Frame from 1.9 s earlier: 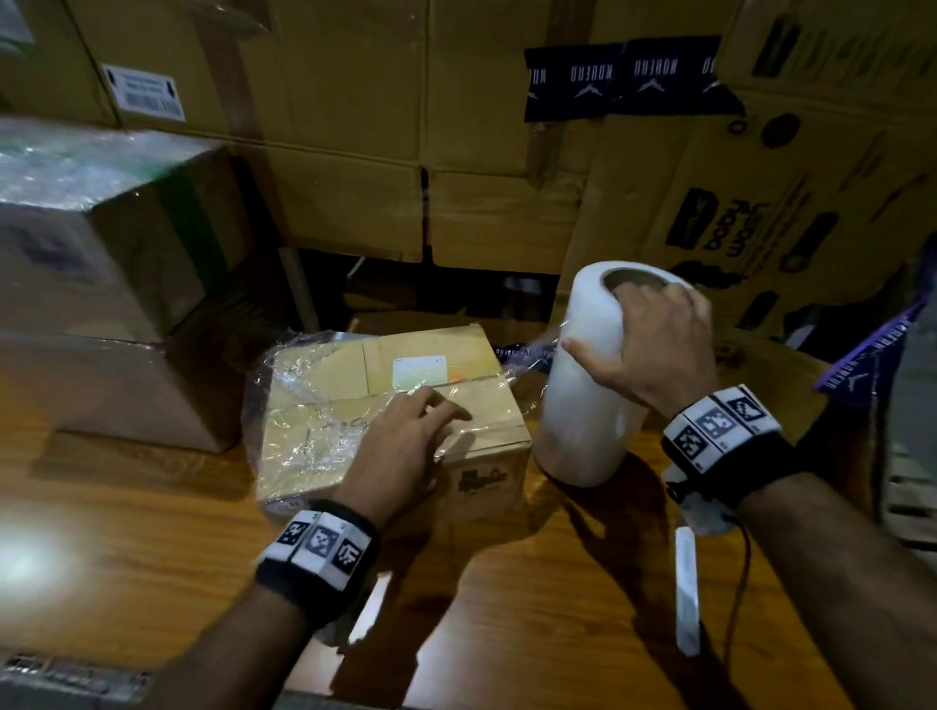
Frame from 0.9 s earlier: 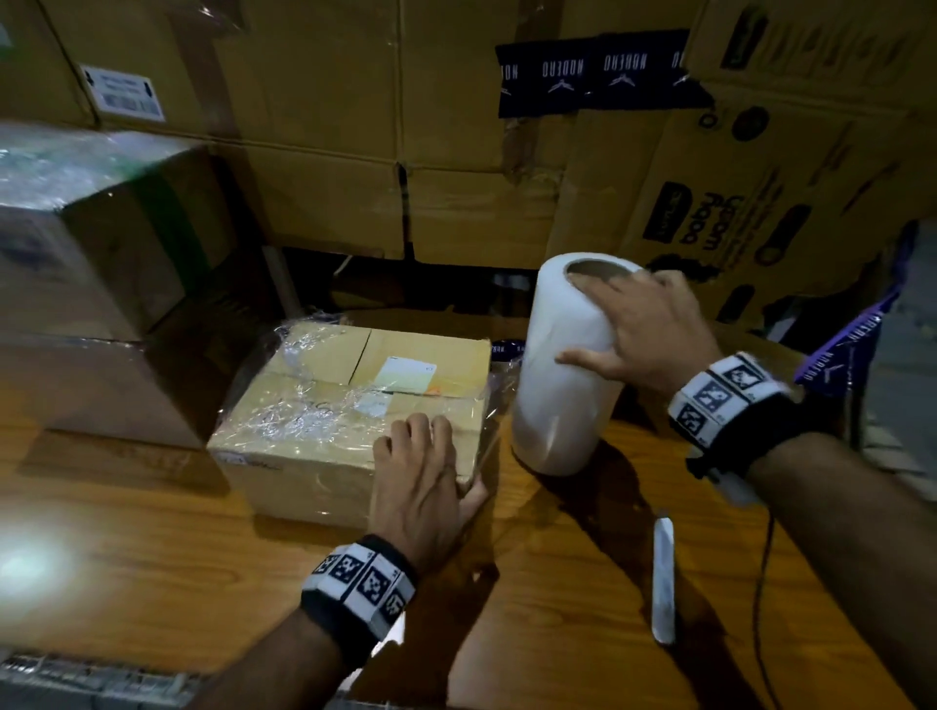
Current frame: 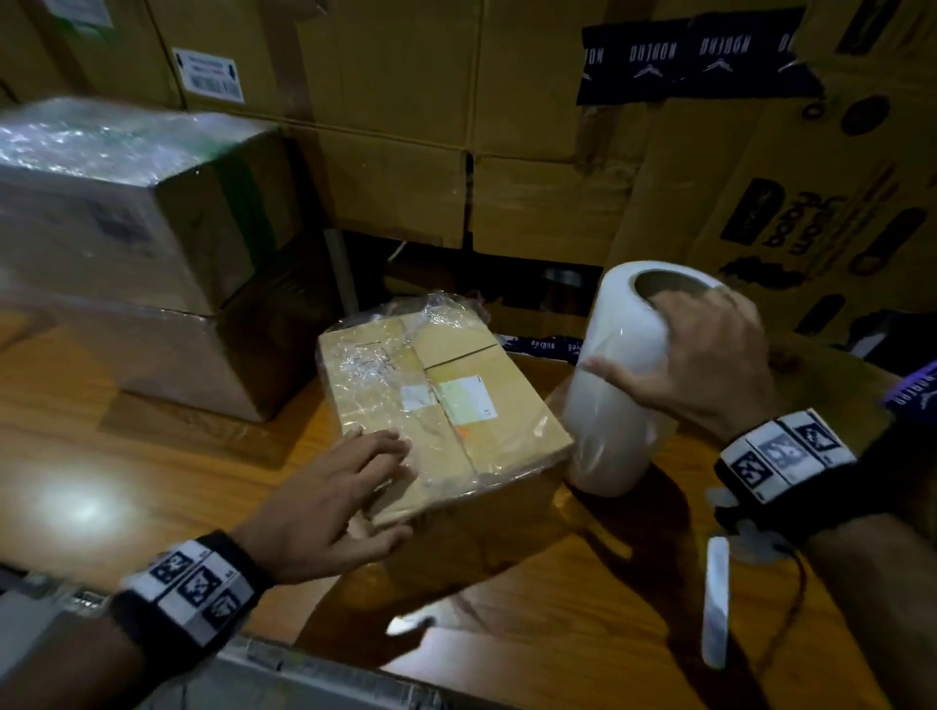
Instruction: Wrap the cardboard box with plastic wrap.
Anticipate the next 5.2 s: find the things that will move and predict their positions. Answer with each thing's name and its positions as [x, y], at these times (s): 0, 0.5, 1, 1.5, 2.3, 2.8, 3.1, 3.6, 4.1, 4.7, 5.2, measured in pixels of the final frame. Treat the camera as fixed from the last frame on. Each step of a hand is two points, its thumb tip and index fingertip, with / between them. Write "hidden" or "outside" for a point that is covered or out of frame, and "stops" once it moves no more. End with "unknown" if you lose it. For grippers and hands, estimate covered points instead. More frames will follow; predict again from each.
small cardboard box with white labels: [439, 425] [438, 425] [441, 425] [430, 419] [401, 434] [390, 429] [404, 430] [404, 431] [407, 435] [401, 439] [389, 443]
left hand: [412, 528]/[414, 473] [441, 470]/[435, 444] [499, 505]/[470, 430] [516, 445]/[466, 425] [506, 524]/[485, 463] [416, 545]/[429, 491] [386, 541]/[403, 486] [406, 476]/[392, 459] [407, 514]/[404, 463] [453, 446]/[441, 388] [559, 456]/[541, 378]
right hand: [591, 360]/[653, 311] [598, 357]/[658, 308] [634, 371]/[650, 307] [613, 358]/[647, 307] [611, 372]/[666, 319] [609, 364]/[665, 302] [611, 361]/[668, 301] [609, 353]/[663, 309] [623, 358]/[668, 305] [597, 348]/[649, 303] [599, 354]/[646, 301]

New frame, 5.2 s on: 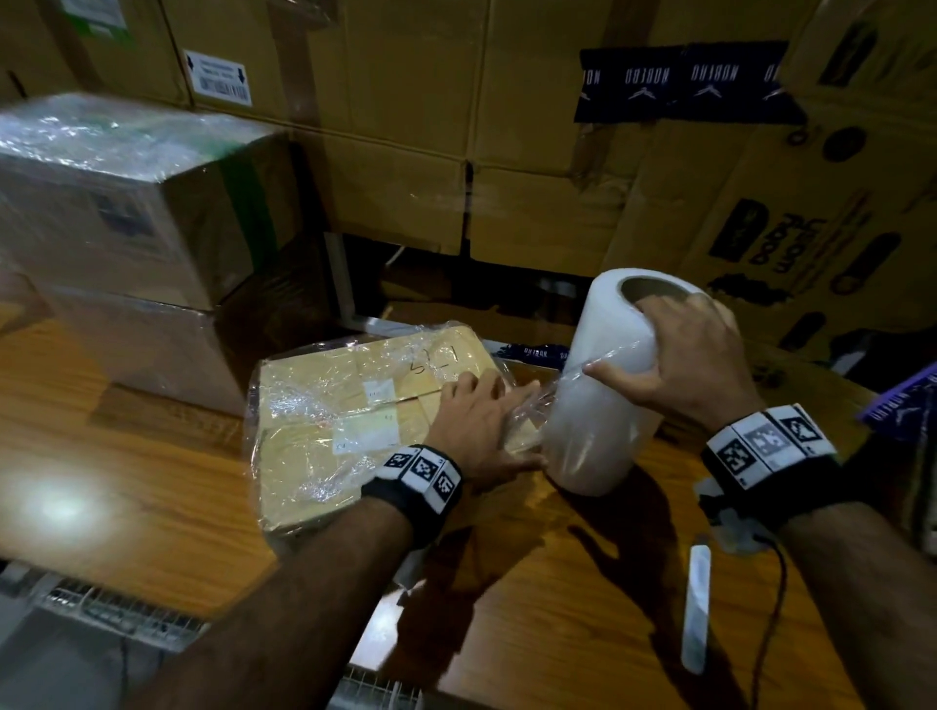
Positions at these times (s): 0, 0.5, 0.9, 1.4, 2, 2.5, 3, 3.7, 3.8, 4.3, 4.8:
small cardboard box with white labels: [381, 442] [374, 457] [362, 461] [358, 440] [411, 425] [410, 424] [420, 428] [407, 429] [409, 430] [405, 433] [389, 431]
roll of plastic wrap: [613, 384] [613, 382] [612, 384] [607, 382] [593, 376] [594, 378] [604, 382] [594, 382] [596, 382] [599, 386] [613, 387]
left hand: [548, 459]/[532, 383] [555, 470]/[528, 423] [548, 488]/[497, 410] [502, 520]/[478, 429] [387, 554]/[445, 467] [420, 474]/[420, 453] [478, 490]/[452, 439] [457, 493]/[423, 460] [479, 498]/[467, 447] [537, 473]/[499, 440] [468, 531]/[458, 475]
right hand: [588, 360]/[636, 312] [576, 348]/[630, 309] [612, 360]/[626, 303] [609, 373]/[639, 313] [557, 369]/[619, 307] [561, 372]/[618, 303] [592, 350]/[617, 310] [604, 368]/[619, 320] [600, 366]/[618, 319] [605, 359]/[612, 307] [578, 351]/[632, 311]

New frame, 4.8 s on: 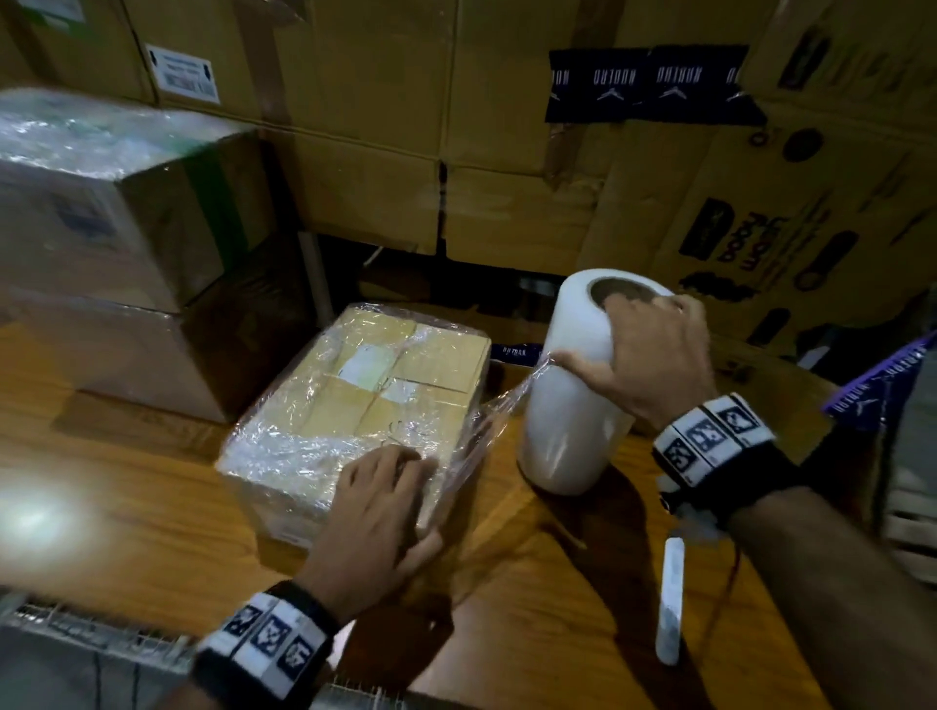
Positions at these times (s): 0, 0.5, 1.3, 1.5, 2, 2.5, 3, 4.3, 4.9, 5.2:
small cardboard box with white labels: [363, 432] [390, 441] [408, 440] [405, 441] [367, 437] [352, 435] [341, 435] [393, 449] [377, 450] [377, 448]
roll of plastic wrap: [586, 384] [596, 392] [594, 394] [596, 395] [592, 399] [577, 386] [572, 388] [585, 400] stops
left hand: [442, 530]/[434, 475] [350, 545]/[379, 499] [404, 465]/[394, 450] [403, 502]/[386, 459] [417, 472]/[420, 436] [407, 488]/[402, 449] [504, 459]/[461, 421] [420, 505]/[416, 487] [373, 511]/[356, 501] [404, 473]/[394, 451]
right hand: [550, 348]/[604, 309] [582, 369]/[626, 339] [584, 372]/[614, 320] [591, 364]/[619, 331] [578, 357]/[614, 326] [552, 335]/[615, 326] [566, 356]/[591, 315] [567, 387]/[617, 352] [538, 374]/[600, 325] [542, 352]/[608, 339]

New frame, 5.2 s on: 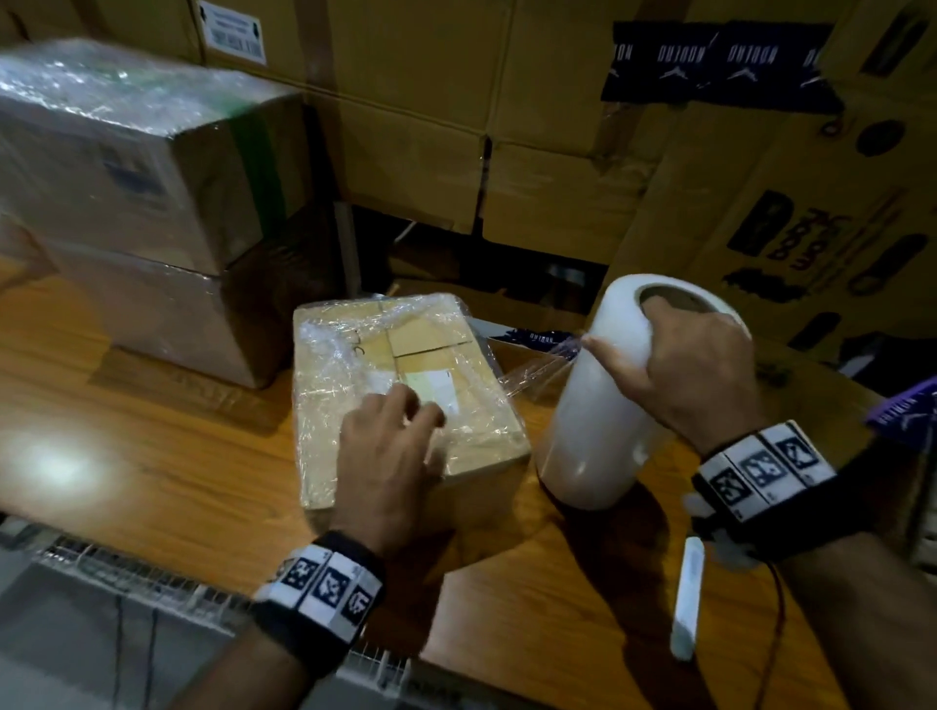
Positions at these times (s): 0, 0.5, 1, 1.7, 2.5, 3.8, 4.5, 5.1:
small cardboard box with white labels: [407, 425] [392, 425] [384, 420] [403, 412] [411, 418] [387, 417] [361, 405] [413, 439]
left hand: [432, 451]/[425, 428] [454, 503]/[438, 463] [508, 483]/[478, 458] [409, 514]/[398, 460] [372, 444]/[362, 437] [426, 472]/[423, 429] [511, 457]/[478, 417] [421, 562]/[440, 517]
right hand: [584, 340]/[651, 332] [599, 353]/[670, 326] [629, 368]/[661, 314] [620, 366]/[662, 330] [570, 354]/[653, 327] [621, 353]/[659, 315] [614, 353]/[641, 316] [620, 374]/[662, 350]

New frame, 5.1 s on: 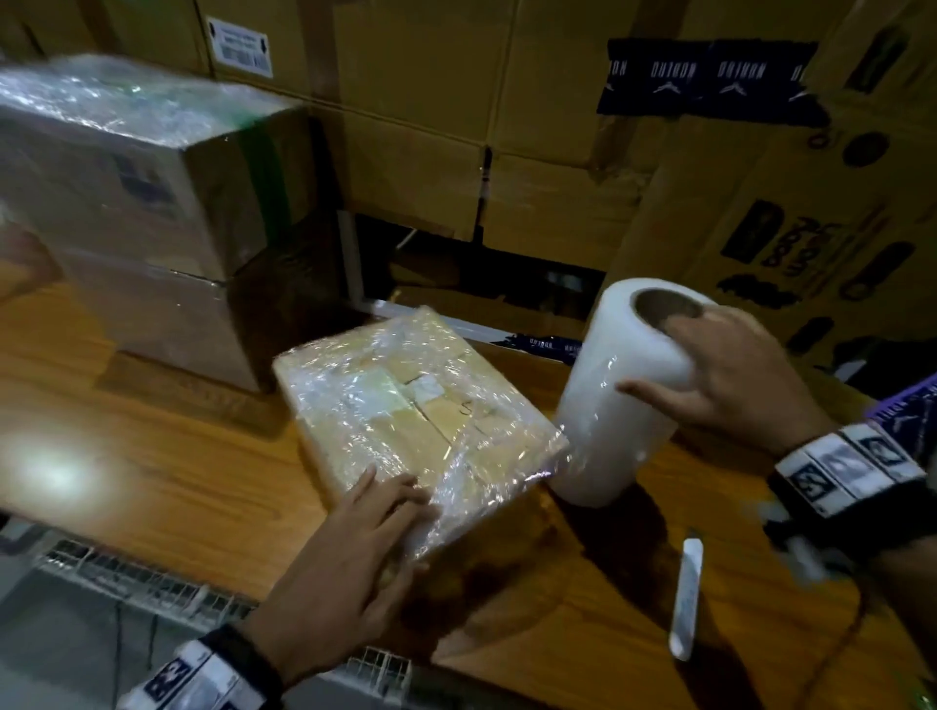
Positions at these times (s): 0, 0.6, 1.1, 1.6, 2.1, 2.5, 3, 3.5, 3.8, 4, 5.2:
small cardboard box with white labels: [417, 439] [424, 434] [427, 437] [383, 426] [392, 417] [383, 414] [415, 412] [407, 428] [420, 436] stops
left hand: [426, 559]/[444, 515] [406, 449]/[378, 451] [426, 515]/[410, 473] [451, 512]/[441, 435] [516, 460]/[453, 417] [503, 478]/[455, 445] [453, 522]/[427, 476] [346, 532]/[361, 471] [316, 515]/[344, 436] [337, 482]/[346, 434] [496, 465]/[471, 404]
right hand: [618, 376]/[659, 353] [599, 372]/[649, 344] [609, 366]/[647, 340] [586, 353]/[639, 314] [610, 359]/[647, 329] [621, 364]/[654, 323] [599, 357]/[656, 313] [599, 367]/[657, 342] [583, 365]/[645, 339] [579, 359]/[639, 346] [590, 370]/[639, 322]

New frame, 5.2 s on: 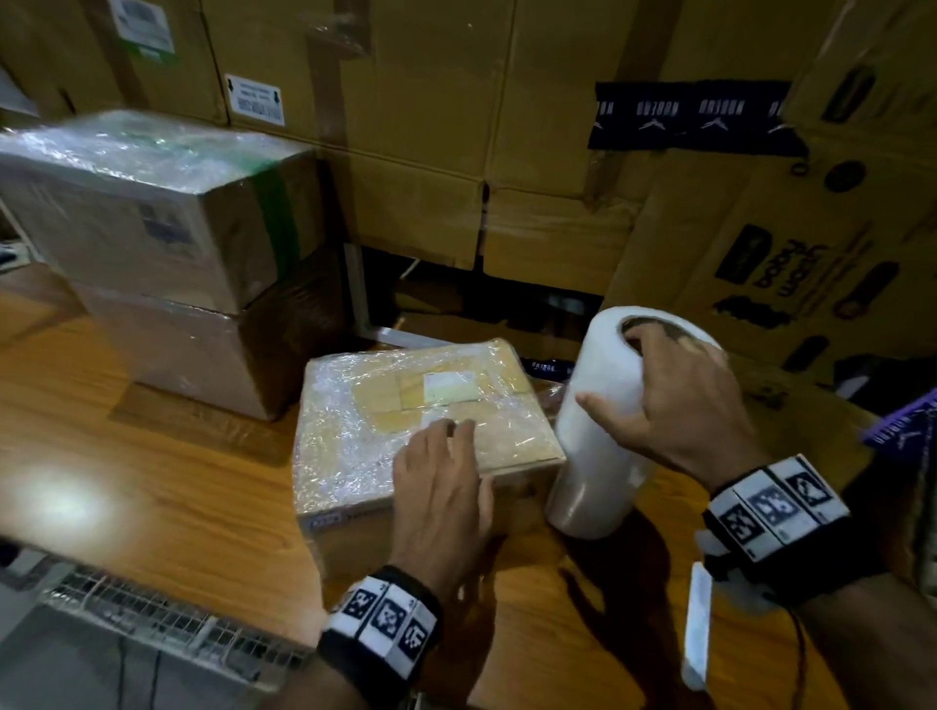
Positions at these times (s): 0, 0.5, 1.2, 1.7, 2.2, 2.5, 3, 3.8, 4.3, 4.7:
small cardboard box with white labels: [425, 454] [400, 448] [408, 447] [372, 441] [358, 456] [408, 488] [424, 477] [429, 477] [395, 459] [383, 456]
left hand: [498, 489]/[472, 429] [522, 478]/[468, 440] [560, 431]/[475, 408] [527, 453]/[449, 426] [479, 550]/[434, 500] [433, 624]/[430, 525] [407, 493]/[381, 498] [431, 563]/[417, 506] [528, 533]/[475, 452] [516, 522]/[473, 470]
right hand: [585, 393]/[632, 345] [587, 376]/[641, 325] [626, 407]/[639, 334] [636, 404]/[646, 353] [626, 409]/[652, 357] [608, 400]/[648, 369] [582, 399]/[637, 349] [610, 393]/[642, 361] [605, 386]/[629, 344] [605, 393]/[621, 343]

